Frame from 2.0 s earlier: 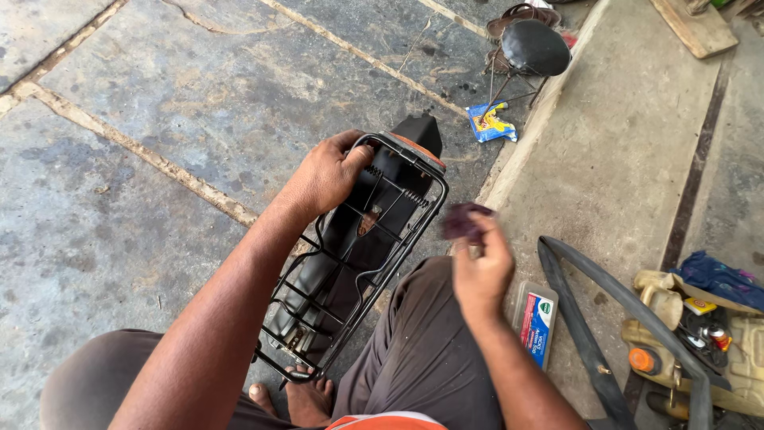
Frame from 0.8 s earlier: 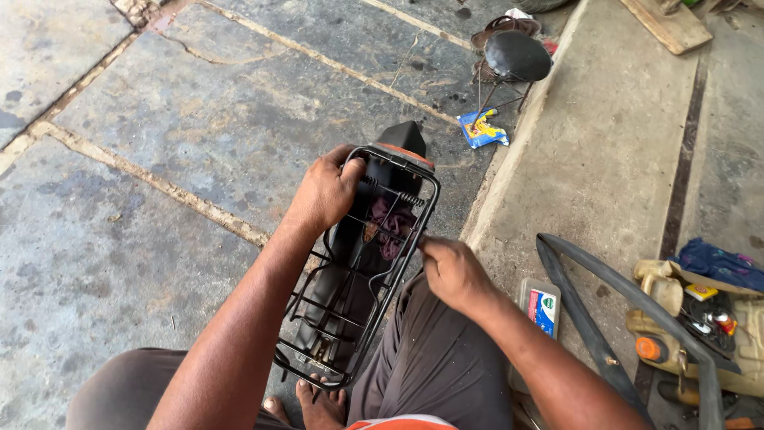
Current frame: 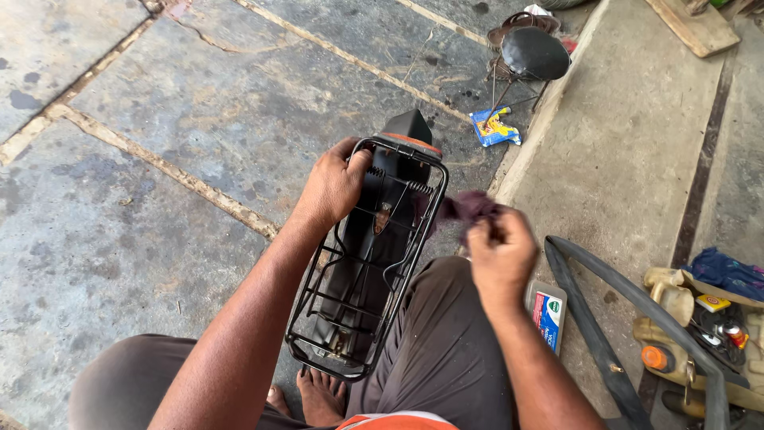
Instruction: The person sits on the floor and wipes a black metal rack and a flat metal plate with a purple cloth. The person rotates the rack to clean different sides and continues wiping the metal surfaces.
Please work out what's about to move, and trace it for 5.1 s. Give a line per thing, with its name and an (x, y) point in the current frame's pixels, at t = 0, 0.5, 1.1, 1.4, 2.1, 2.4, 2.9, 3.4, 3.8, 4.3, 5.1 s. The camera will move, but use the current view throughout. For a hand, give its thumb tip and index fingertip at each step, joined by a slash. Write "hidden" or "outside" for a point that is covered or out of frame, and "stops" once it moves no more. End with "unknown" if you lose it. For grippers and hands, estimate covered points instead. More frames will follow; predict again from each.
purple cloth: (463, 209) (416, 215) (411, 185) (404, 186) (413, 175) (403, 179) (407, 201) (471, 218) (408, 224) (401, 231) (411, 200)
left hand: (365, 151)/(365, 145) (366, 154)/(366, 146) (363, 161)/(364, 152) (361, 161)/(363, 154) (357, 162)/(356, 145) (356, 165)/(356, 149) (362, 165)/(365, 152) (371, 147)/(375, 144) (365, 144)/(368, 142) stops
right hand: (482, 223)/(485, 221) (438, 243)/(428, 238) (437, 220)/(436, 208) (438, 227)/(409, 205) (435, 205)/(431, 187) (436, 214)/(404, 195) (432, 227)/(418, 217) (481, 229)/(477, 225) (401, 268)/(411, 240) (413, 269)/(408, 257) (424, 250)/(428, 243)

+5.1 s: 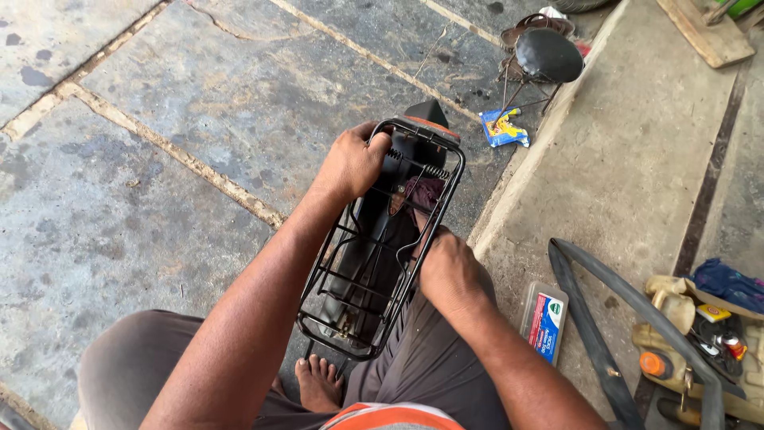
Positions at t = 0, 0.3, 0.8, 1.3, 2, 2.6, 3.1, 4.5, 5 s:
black metal bicycle rack with attached mudguard: (381, 233) (380, 233) (378, 235) (385, 233) (381, 235) (286, 247) (246, 308) (254, 308) (264, 305)
purple cloth: (424, 195) (410, 225) (414, 221) (422, 193) (405, 225) (333, 264) (244, 264) (229, 201) (243, 198)
left hand: (384, 135)/(381, 127) (383, 131)/(379, 127) (385, 132)/(384, 127) (385, 136)/(384, 133) (376, 135)/(377, 128) (214, 170)/(232, 156) (152, 261)/(177, 246) (160, 265)/(187, 256) (174, 250)/(202, 247)
right hand: (435, 246)/(438, 238) (419, 274)/(407, 245) (418, 274)/(419, 236) (434, 249)/(436, 242) (426, 274)/(425, 275) (351, 296)/(332, 283) (253, 308)/(248, 275) (223, 271)/(222, 214) (247, 232)/(230, 224)

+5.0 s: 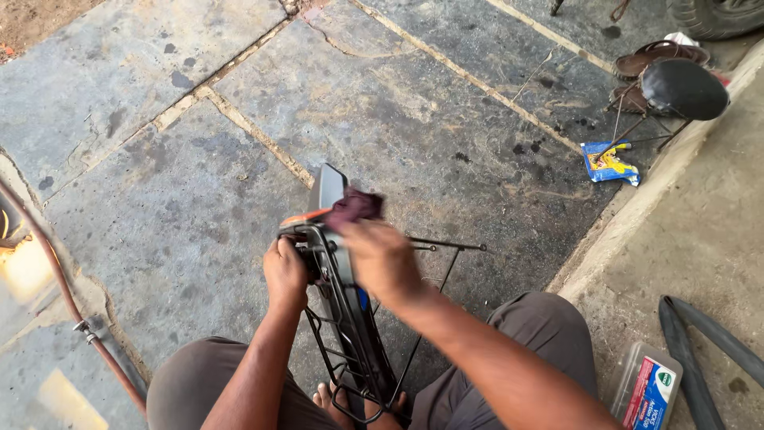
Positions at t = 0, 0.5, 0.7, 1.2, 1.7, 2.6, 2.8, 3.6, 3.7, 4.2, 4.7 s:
purple cloth: (355, 208) (354, 213) (375, 214) (383, 279) (361, 274) (353, 306) (388, 317) (354, 246) (357, 253) (369, 188) (366, 188)
left hand: (283, 240)/(303, 241) (294, 240)/(309, 239) (289, 238)/(306, 241) (289, 237)/(308, 239) (285, 241)/(304, 242) (276, 240)/(299, 245) (285, 238)/(302, 242) (293, 244)/(307, 259) (295, 243)/(308, 258) (301, 243)/(316, 257) (310, 238)/(326, 247)
right hand: (352, 238)/(340, 228) (340, 239)/(347, 234) (386, 234)/(394, 229) (393, 295)/(391, 281) (367, 327)/(360, 297) (369, 352)/(358, 330) (404, 313)/(392, 305) (356, 224)/(349, 235) (352, 227)/(353, 252) (371, 200)/(364, 195) (362, 186)/(359, 183)

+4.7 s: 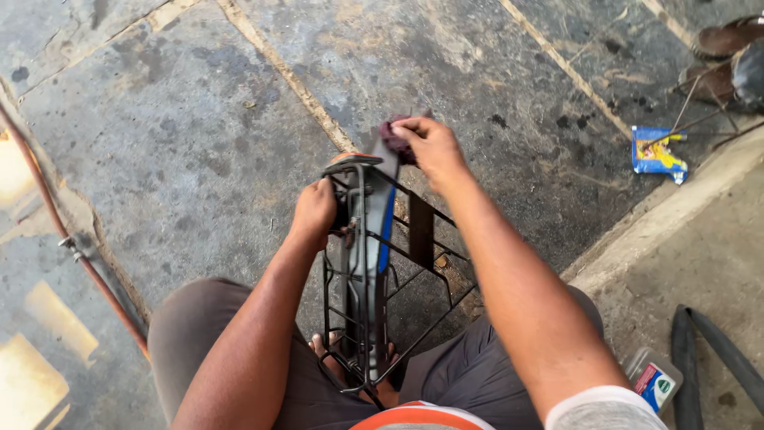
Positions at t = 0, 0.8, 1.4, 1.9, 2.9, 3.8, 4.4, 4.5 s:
black metal bicycle rack with attached mudguard: (368, 263) (412, 234) (443, 251) (481, 252) (501, 241) (498, 242) (502, 247) (504, 248)
purple cloth: (399, 135) (459, 227) (414, 198) (546, 165) (453, 266) (495, 261) (488, 265) (489, 267)
left hand: (326, 182)/(341, 194) (367, 199)/(352, 198) (348, 310)/(368, 340) (392, 202)/(408, 187) (394, 233)/(405, 205) (407, 248)/(411, 217) stops
right hand: (394, 132)/(391, 127) (472, 210)/(471, 204) (403, 181)/(409, 178) (552, 194)/(582, 166) (413, 311)/(432, 268) (451, 325)/(487, 275) (449, 324)/(480, 278) (444, 324)/(477, 281)

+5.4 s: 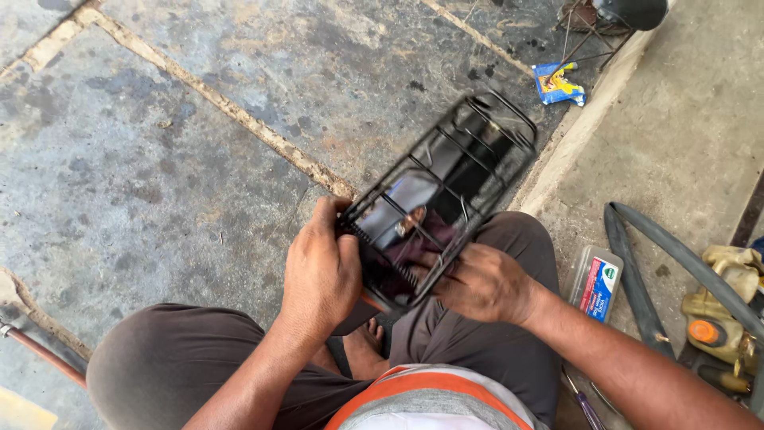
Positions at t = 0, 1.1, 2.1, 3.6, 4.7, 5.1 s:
purple cloth: (421, 245) (406, 254) (450, 266) (432, 273) (440, 328) (478, 240)
left hand: (340, 236)/(342, 204) (344, 232)/(346, 202) (363, 195)/(379, 190) (370, 215)/(377, 197) (371, 221)/(373, 200) (366, 224)/(371, 201)
right hand: (433, 296)/(413, 273) (423, 306)/(402, 292) (434, 305)/(427, 275) (420, 308)/(421, 295) (431, 333)/(453, 323) (477, 259)/(473, 244)

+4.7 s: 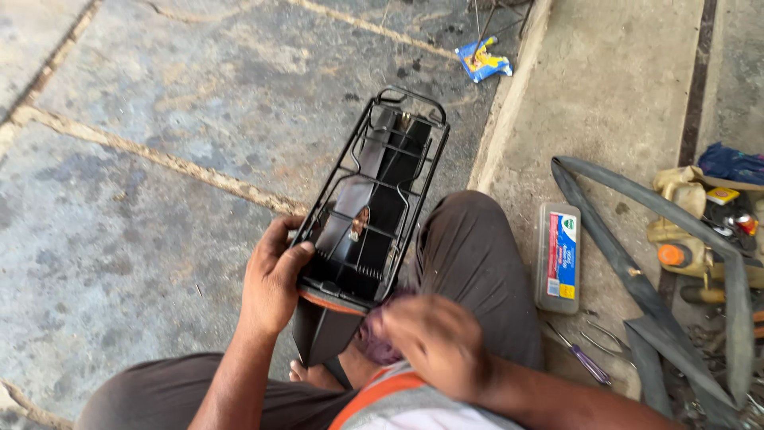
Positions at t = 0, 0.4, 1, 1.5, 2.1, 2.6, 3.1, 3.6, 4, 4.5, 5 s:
black metal bicycle rack with attached mudguard: (370, 205) (367, 208) (369, 216) (367, 218) (361, 222) (364, 221) (364, 216) (367, 228) (368, 218) (366, 223) (310, 202)
purple cloth: (382, 332) (407, 238) (415, 248) (406, 124) (374, 157) (321, 185) (306, 211) (374, 90) (421, 109) (448, 159) (362, 148)
left hand: (306, 246)/(307, 225) (304, 250)/(308, 227) (306, 254)/(314, 236) (305, 258)/(307, 235) (301, 261)/(304, 237) (301, 256)/(304, 236) (265, 234)/(284, 223) (301, 250)/(311, 232) (302, 245)/(309, 233) (301, 249)/(304, 226) (266, 220)/(243, 194)
right hand: (379, 339)/(390, 325) (412, 256)/(401, 244) (422, 274)/(408, 256) (420, 121)/(405, 113) (364, 196)/(358, 189) (322, 236)/(292, 232) (323, 254)/(294, 247) (383, 79)/(375, 75) (429, 111)/(429, 96) (450, 160)/(449, 131) (365, 141)/(361, 138)

